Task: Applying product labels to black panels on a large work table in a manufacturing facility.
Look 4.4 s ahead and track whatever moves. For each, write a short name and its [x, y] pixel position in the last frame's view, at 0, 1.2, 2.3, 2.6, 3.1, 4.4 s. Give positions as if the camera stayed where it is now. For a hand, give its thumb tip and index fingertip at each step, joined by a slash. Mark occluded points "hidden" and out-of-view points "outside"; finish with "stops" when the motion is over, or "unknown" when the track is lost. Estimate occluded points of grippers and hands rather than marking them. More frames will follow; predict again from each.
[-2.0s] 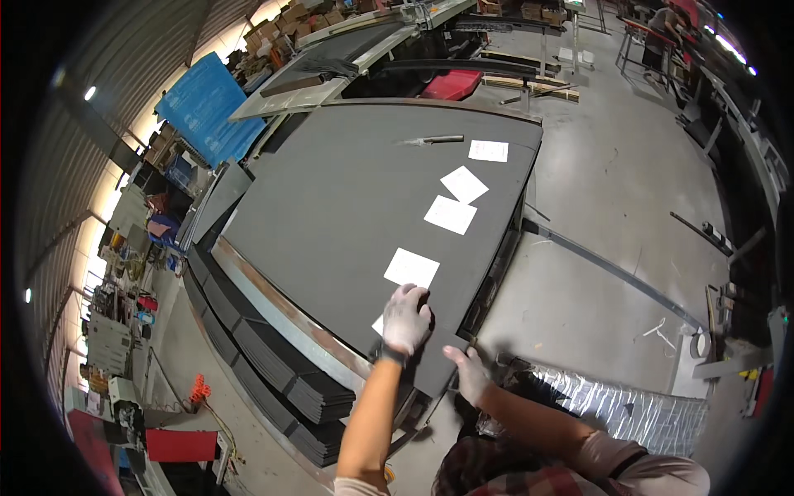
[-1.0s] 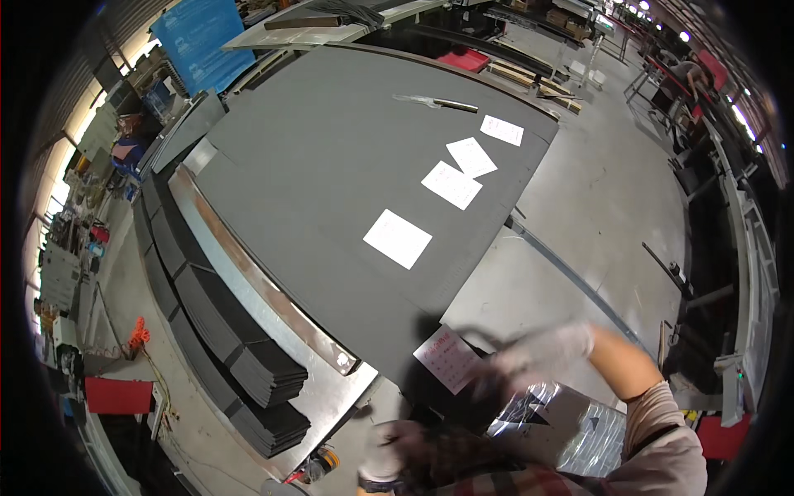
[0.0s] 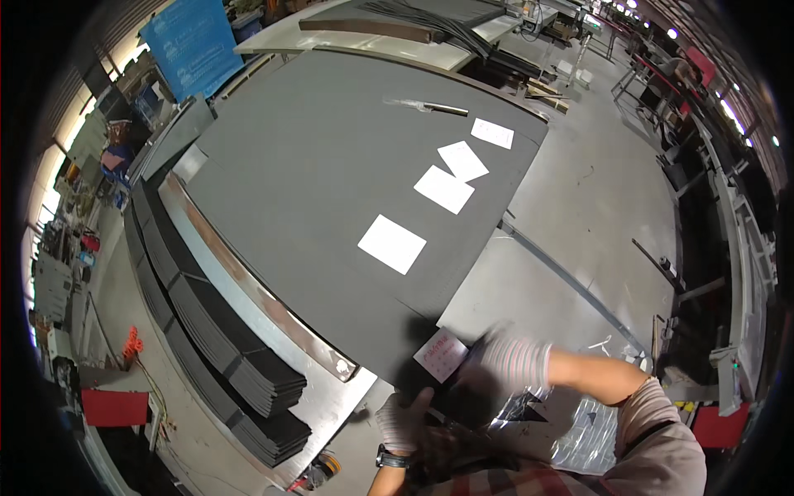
stack of black foam strips: [341, 304] [393, 349] [390, 340] [380, 342] [431, 367] [434, 375]
roll of tape: hidden [495, 318] [507, 354] [510, 364] [491, 371] [501, 326]
white product label with red print: [440, 355] [563, 422] [562, 416] [584, 440] hidden hidden
left hand: [428, 399]/[410, 396] [416, 415]/[419, 412] [417, 383]/[420, 372] [459, 416]/[443, 396] [455, 417]/[434, 409] [444, 389]/[448, 390]
right hand: [482, 385]/[481, 381] [490, 336]/[493, 329] [479, 340]/[484, 339] [485, 376]/[489, 357] [486, 413]/[462, 392] [481, 364]/[483, 347]

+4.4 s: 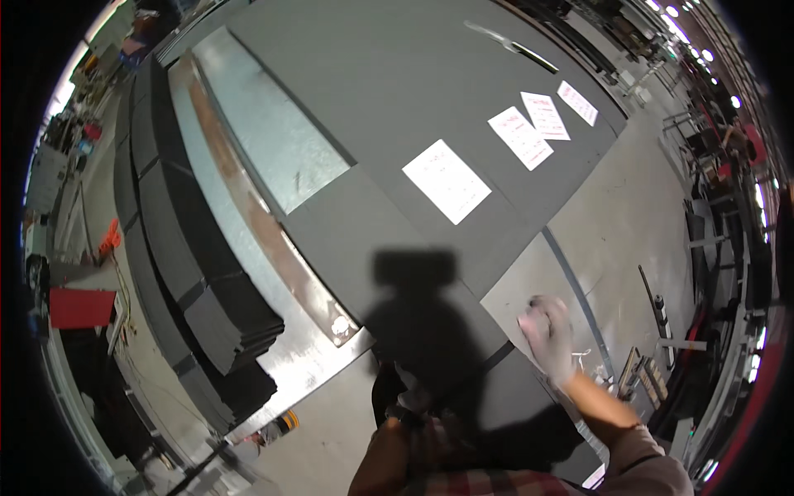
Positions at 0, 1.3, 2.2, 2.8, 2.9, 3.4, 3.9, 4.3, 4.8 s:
stack of black foam strips: [434, 341] [512, 407] [526, 417] [554, 413] [553, 425] [543, 422] [543, 419] [539, 401] [441, 367]
roll of tape: [538, 316] [507, 332] [501, 364] [497, 386] [497, 389] [541, 326] [570, 317] [581, 366] [588, 457]
long rusty metal bar: [248, 211] [248, 211] [248, 211] [248, 211] [248, 211] [248, 211] [255, 161] [295, 86] [295, 86]
left hand: [443, 362]/[446, 363] [461, 375]/[449, 366] [455, 379]/[453, 375] [431, 373]/[445, 375] [423, 400]/[443, 401] [511, 330]/[516, 327] [361, 275]/[307, 259] [455, 325]/[403, 309] [310, 304]/[353, 280]
right hand: [505, 353]/[510, 333] [490, 366]/[500, 323] [507, 349]/[476, 326] [483, 408]/[503, 375] [481, 409]/[500, 375] [527, 341]/[519, 343] [556, 312]/[558, 315] [572, 371]/[570, 371] [553, 495]/[567, 463]

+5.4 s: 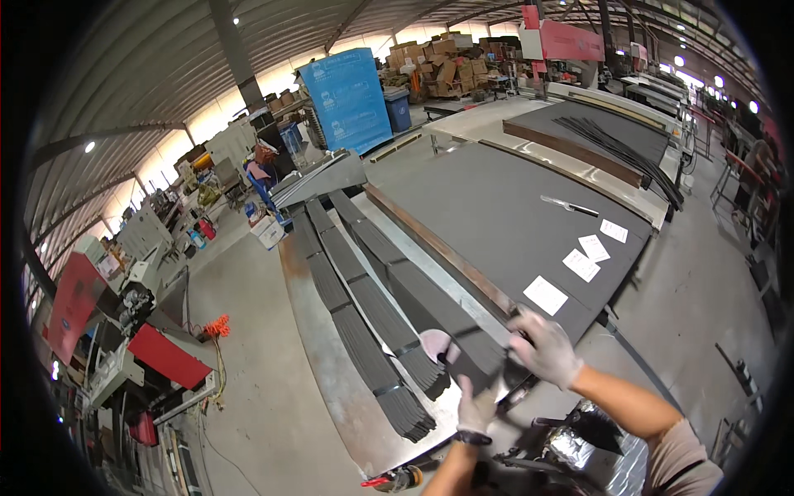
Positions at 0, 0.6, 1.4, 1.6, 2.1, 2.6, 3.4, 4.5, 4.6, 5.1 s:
stack of black foam strips: [428, 301] [413, 273] [494, 318] [501, 318] [480, 310] [462, 299] [403, 280] stops
stack of black foam strips: [471, 248] [471, 248] [471, 248] [471, 248] [471, 248] [471, 248] [471, 248] [480, 256] [485, 260] [507, 284]
taped bundle of black foam strips: [372, 298] [380, 290] [446, 319] [457, 322] [448, 322] [425, 314] [381, 285] stops
roll of tape: [524, 330] [475, 298] [635, 401] [642, 414] [638, 417] [603, 400] [583, 366] hidden hidden hidden
white product label with red print: [545, 295] [545, 295] [545, 295] [545, 295] [545, 295] [545, 295] [545, 295] [545, 295] [545, 295] [578, 346]
left hand: [457, 379]/[484, 367] [423, 352]/[403, 343] [495, 362]/[481, 359] [411, 256]/[385, 281] [379, 238]/[367, 238] [519, 393]/[541, 404] [453, 426]/[435, 404] [581, 307]/[579, 293] [583, 310]/[579, 298] [581, 398]/[583, 408]
right hand: [513, 343]/[514, 326] [443, 340]/[453, 303] [601, 447]/[621, 415] [605, 459]/[627, 429] [609, 452]/[624, 428] [574, 451]/[586, 422] [572, 379]/[574, 371] [573, 329]/[565, 338] [576, 339]/[568, 343] [618, 365]/[611, 373]

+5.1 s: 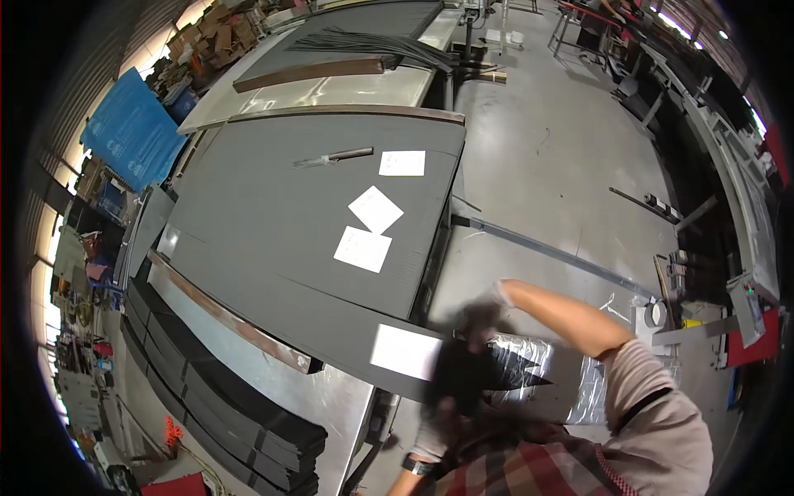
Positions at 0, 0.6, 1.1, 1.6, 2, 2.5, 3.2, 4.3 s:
stack of black foam strips: [292, 316] [295, 321] [282, 310] [281, 301] [296, 333] [321, 329] stops
roll of tape: hidden [555, 366] [555, 361] [555, 357] [555, 352] [473, 327] hidden hidden
long rusty metal bar: [221, 316] [224, 323] [233, 326] stops
white product label with red print: [404, 352] [473, 361] [473, 371] [485, 377] [480, 382] [450, 371] [431, 359] [429, 356]
left hand: [444, 397]/[456, 397] [227, 325]/[239, 335] [195, 256]/[188, 262] [196, 243]/[200, 253] [179, 260]/[168, 263] [438, 393]/[436, 390] [449, 434]/[445, 435] [438, 387]/[435, 396]
right hand: [470, 349]/[470, 348] [530, 382]/[541, 367] [554, 396]/[555, 401] [571, 385]/[568, 405] [553, 349]/[552, 355] [453, 349]/[454, 341] [491, 380]/[475, 387] [469, 406]/[459, 396]

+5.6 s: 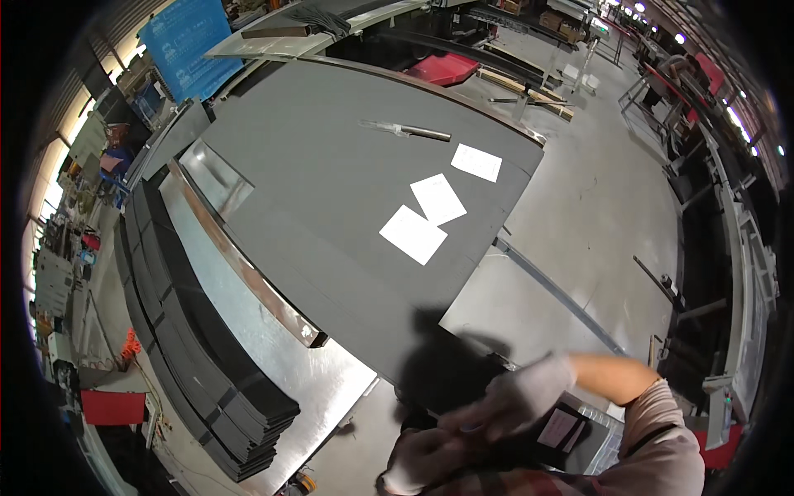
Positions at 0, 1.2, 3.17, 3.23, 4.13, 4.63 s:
stack of black foam strips: [385, 329] [364, 322] [410, 345] [412, 343] [429, 364] [484, 399]
left hand: [446, 443]/[449, 436] [421, 432]/[425, 416] [432, 388]/[430, 395] [439, 387]/[436, 393] [430, 393]/[414, 388] [432, 390]/[435, 384]
right hand: [498, 429]/[467, 420] [445, 427]/[434, 391] [470, 360]/[464, 351] [467, 358]/[466, 350] [468, 356]/[465, 348] [442, 372]/[447, 337]

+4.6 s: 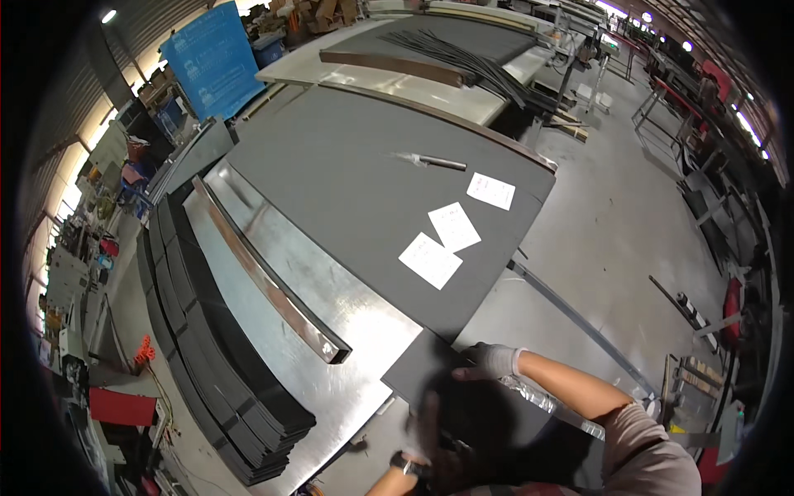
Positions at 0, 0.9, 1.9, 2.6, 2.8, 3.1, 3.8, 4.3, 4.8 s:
stack of black foam strips: [496, 415] [513, 430] [528, 445] [512, 428] [524, 427] [526, 430] [530, 446] [541, 438] [459, 434]
roll of tape: hidden hidden [509, 375] [508, 357] [508, 354] [522, 352] [553, 346] [572, 342] hidden
left hand: [447, 406]/[451, 401] [467, 461]/[459, 452] [487, 455]/[484, 463] [453, 489]/[456, 493] [455, 445]/[452, 443] [464, 426]/[459, 423] [472, 401]/[465, 392] [493, 372]/[496, 363] [333, 378]/[370, 367]
right hand: [458, 389]/[465, 356] [504, 429]/[482, 424] [519, 396]/[504, 380] [519, 444]/[488, 442] [510, 387]/[495, 373] [499, 388]/[469, 366] [474, 448]/[464, 426] [535, 348]/[544, 347] [601, 484]/[600, 460]

